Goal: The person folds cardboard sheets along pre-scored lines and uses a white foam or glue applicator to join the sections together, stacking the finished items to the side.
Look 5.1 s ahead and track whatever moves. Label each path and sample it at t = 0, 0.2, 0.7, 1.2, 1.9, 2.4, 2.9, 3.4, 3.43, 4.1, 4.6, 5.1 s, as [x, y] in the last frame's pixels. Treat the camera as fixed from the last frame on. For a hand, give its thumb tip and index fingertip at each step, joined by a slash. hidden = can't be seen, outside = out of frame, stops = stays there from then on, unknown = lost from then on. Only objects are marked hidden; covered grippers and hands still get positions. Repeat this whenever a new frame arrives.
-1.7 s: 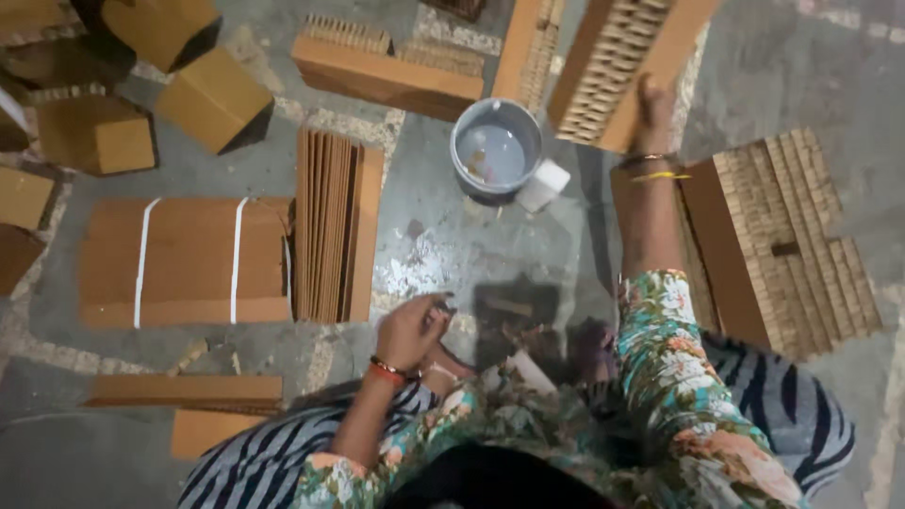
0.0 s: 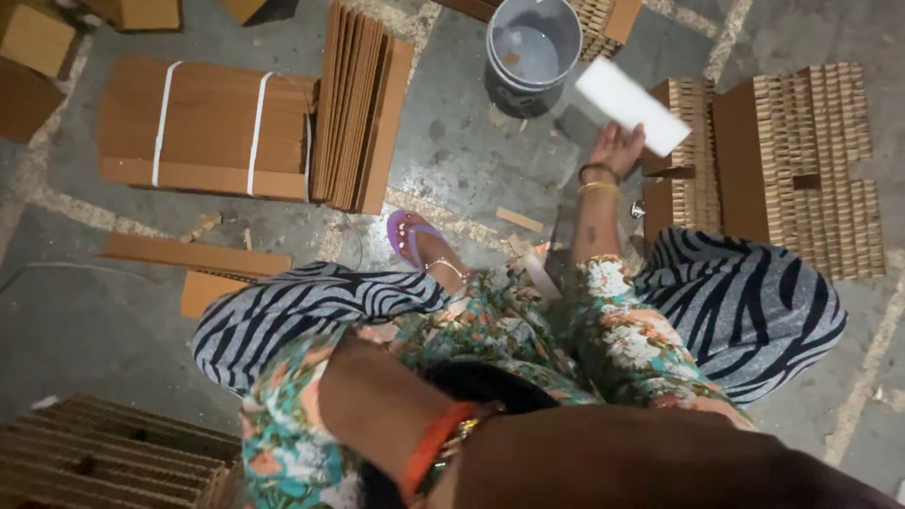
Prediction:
white foam applicator block: [632, 106] [639, 24] [518, 5] outside [551, 17] [557, 34] [459, 57] [358, 89] [360, 91] [442, 120] [316, 71] [299, 72]
V-folded brown cardboard strip: [387, 127] [387, 127] [379, 101] [383, 106] [426, 151] [416, 143] [406, 134] [364, 123] [359, 121] [396, 136] [366, 138] [367, 140]
right hand: [649, 121]/[641, 111] [648, 53]/[648, 42] [531, 48]/[559, 25] [559, 18]/[590, 5] [556, 49]/[590, 24] [579, 61]/[606, 26] [500, 91]/[505, 79] [400, 150]/[390, 121] [402, 143]/[388, 122] [453, 152]/[445, 134] [413, 151]/[386, 133] [421, 151]/[384, 146]

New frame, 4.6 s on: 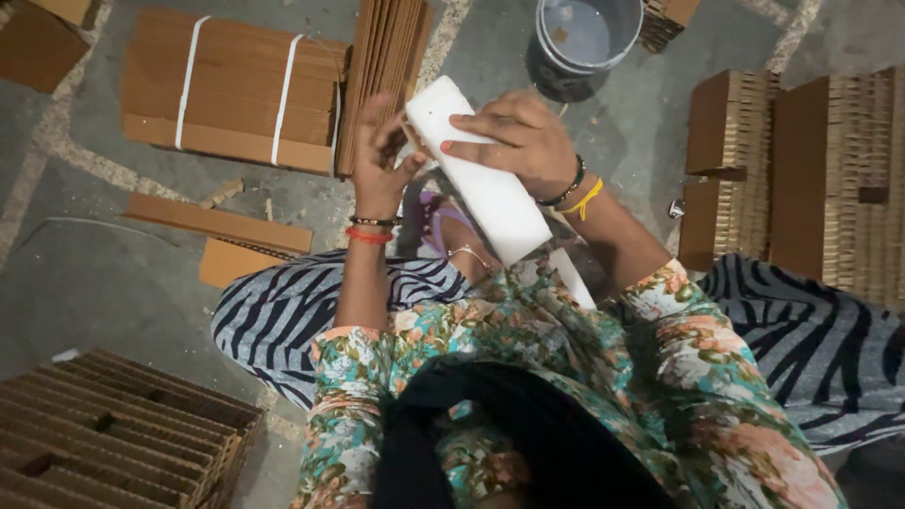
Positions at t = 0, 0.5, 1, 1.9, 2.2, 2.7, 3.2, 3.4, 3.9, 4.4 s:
white foam applicator block: [478, 170] [481, 176] [486, 181] outside [594, 25] outside [707, 22] [650, 49] [514, 99] [519, 120]
V-folded brown cardboard strip: [414, 134] [415, 138] [416, 132] [458, 147] [457, 153] [459, 131] [455, 131] [457, 125] [444, 136] [431, 135]
left hand: [425, 155]/[382, 103] [430, 174]/[409, 114] [397, 154]/[378, 100] [419, 159]/[385, 117] [420, 166]/[387, 122] [427, 151]/[395, 118] [429, 152]/[392, 104] [428, 149]/[400, 103] [423, 155]/[401, 101] [424, 162]/[401, 110]
right hand: [475, 165]/[450, 145] [482, 164]/[444, 157] [486, 170]/[458, 168] [618, 34]/[643, 10] [596, 68]/[625, 25] [640, 19]/outside [676, 52]/[714, 20] [650, 60]/[634, 47] [500, 135]/[509, 98] [484, 156]/[491, 129]

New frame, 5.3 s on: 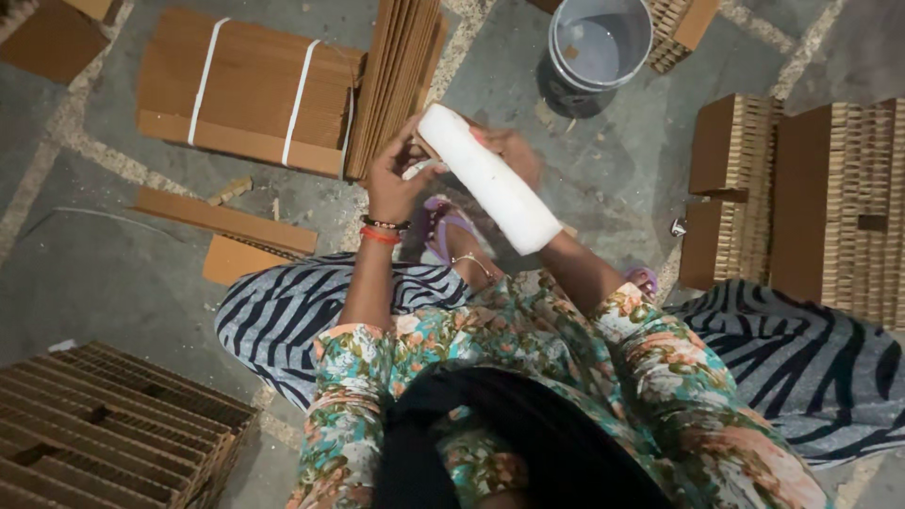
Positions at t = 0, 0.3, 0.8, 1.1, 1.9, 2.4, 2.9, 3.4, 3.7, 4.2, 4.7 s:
white foam applicator block: [489, 178] [503, 174] [544, 145] [553, 148] [496, 130] [486, 133] [506, 132] [544, 107] [505, 153] [512, 141] [557, 122]
V-folded brown cardboard strip: [423, 144] [426, 146] [466, 151] [478, 162] [455, 166] [459, 130] [451, 127] [443, 120] [437, 85] [432, 51] [423, 77]
left hand: [443, 168]/[419, 115] [445, 172]/[423, 121] [464, 199]/[455, 142] [467, 204]/[459, 144] [455, 196]/[440, 137] [437, 186]/[409, 127] [401, 171]/[373, 119] [400, 164]/[364, 109] [389, 131]/[358, 104] [319, 135]/[312, 125] [305, 125]/[301, 110]
right hand: [459, 193]/[466, 155] [470, 167]/[471, 138] [513, 177]/[496, 147] [524, 183]/[504, 164] [466, 175]/[482, 138] [483, 163]/[507, 148] [509, 161]/[529, 145] [518, 143]/[526, 123] [482, 161]/[494, 145] [494, 146]/[509, 137] [527, 133]/[539, 127]

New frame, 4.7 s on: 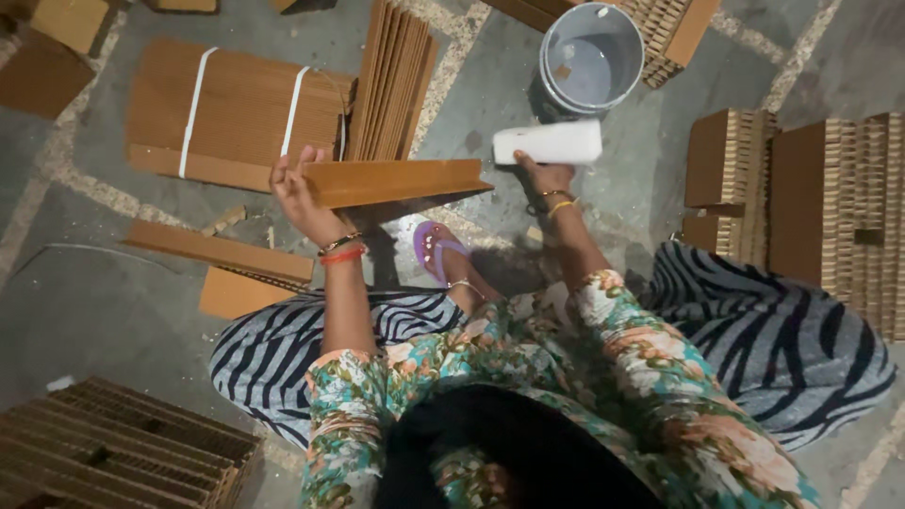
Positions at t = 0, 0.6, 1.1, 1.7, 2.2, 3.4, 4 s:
white foam applicator block: [547, 144] [487, 157] [556, 159] [661, 130] [660, 127] [666, 70] [620, 46]
V-folded brown cardboard strip: [396, 182] [404, 206] [413, 212] [489, 113] stops
V-folded brown cardboard strip: hidden hidden hidden [426, 132] [423, 128] [428, 173] [497, 221]
left hand: [291, 175]/[286, 159] [287, 188]/[306, 189] [302, 198]/[316, 199] [432, 173]/[410, 158] [433, 213]/[401, 190] [364, 201]/[364, 187] [459, 240]/[446, 201]
right hand: [517, 157]/[529, 149] [487, 185]/[503, 168] [533, 185]/[551, 173] [642, 124]/[632, 124] [652, 120]/[633, 122] [653, 78]/[664, 74] [610, 74]/[635, 55]

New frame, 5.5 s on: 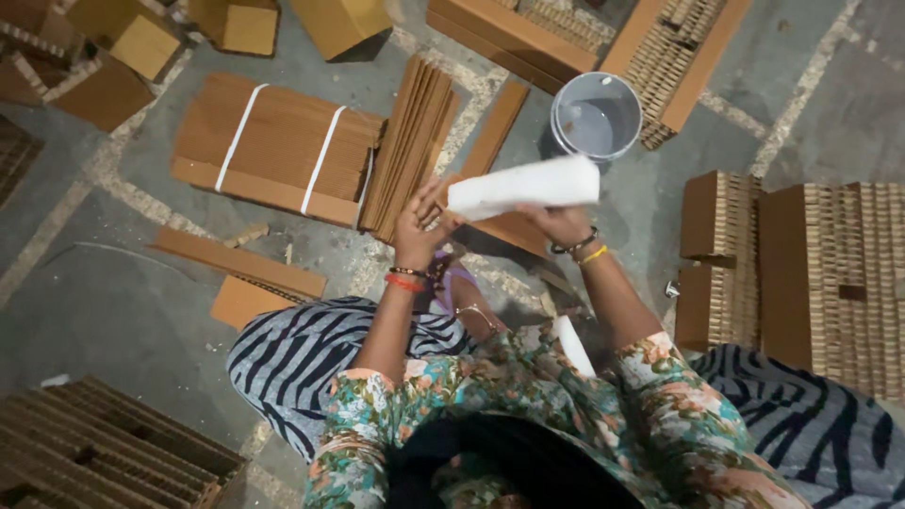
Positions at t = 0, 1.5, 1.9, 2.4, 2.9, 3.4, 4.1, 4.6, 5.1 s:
white foam applicator block: [523, 188] [518, 242] [521, 239] [521, 249] [541, 271] [546, 203] [548, 199] [519, 220] [497, 206]
V-folded brown cardboard strip: [498, 226] [458, 205] [463, 192] [460, 202] [475, 216] [465, 209] [482, 217] [463, 215] [459, 203]
left hand: [458, 223]/[433, 180] [468, 226]/[453, 179] [467, 229]/[459, 181] [439, 207]/[429, 174] [435, 213]/[420, 177] [438, 210]/[397, 164] [458, 221]/[448, 178] stops
right hand: [524, 209]/[525, 187] [510, 223]/[492, 208] [512, 222]/[486, 213] [518, 235]/[495, 226] [542, 250]/[534, 249] [513, 208]/[513, 186] [503, 215]/[506, 184] [485, 211]/[481, 188] [503, 227]/[508, 206]

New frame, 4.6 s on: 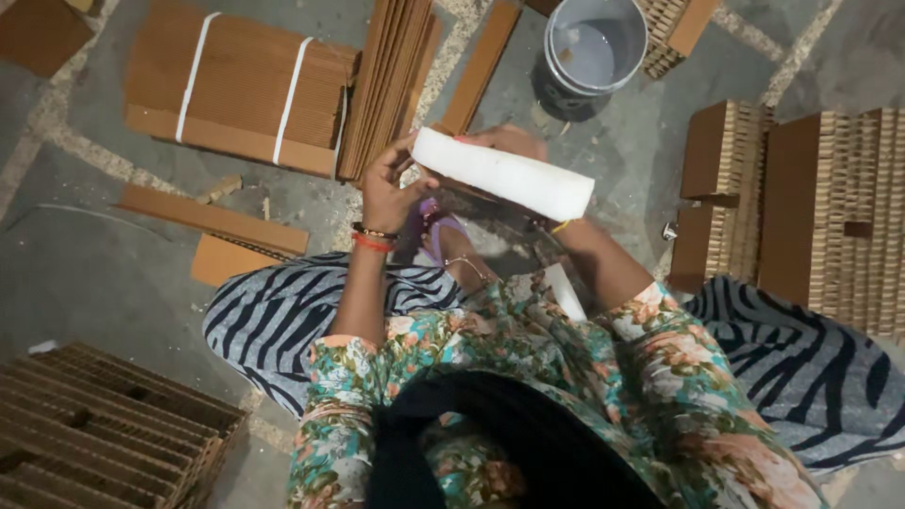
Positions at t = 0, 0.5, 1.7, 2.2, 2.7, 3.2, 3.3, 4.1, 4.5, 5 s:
white foam applicator block: [502, 174] [479, 157] [514, 154] [562, 136] [551, 153] [554, 149] [588, 119] [518, 160] [617, 142] [613, 114]
V-folded brown cardboard strip: [441, 170] [436, 155] [455, 157] [448, 166] [454, 157] [456, 167] [456, 165] [468, 171] [472, 178] [463, 175]
left hand: [437, 182]/[419, 133] [434, 182]/[417, 131] [421, 179]/[400, 124] [407, 185]/[374, 134] [418, 188]/[392, 133] [398, 197]/[378, 134] [406, 202]/[389, 135] [434, 206]/[417, 138] [441, 211]/[419, 144] [453, 207]/[421, 140]
right hand: [465, 165]/[459, 138] [485, 182]/[491, 158] [505, 180]/[523, 163] [539, 163]/[550, 151] [521, 165]/[531, 159] [540, 150]/[552, 144] [555, 140]/[564, 136] [529, 172]/[538, 158] [595, 147]/[610, 141] [519, 154]/[528, 79]

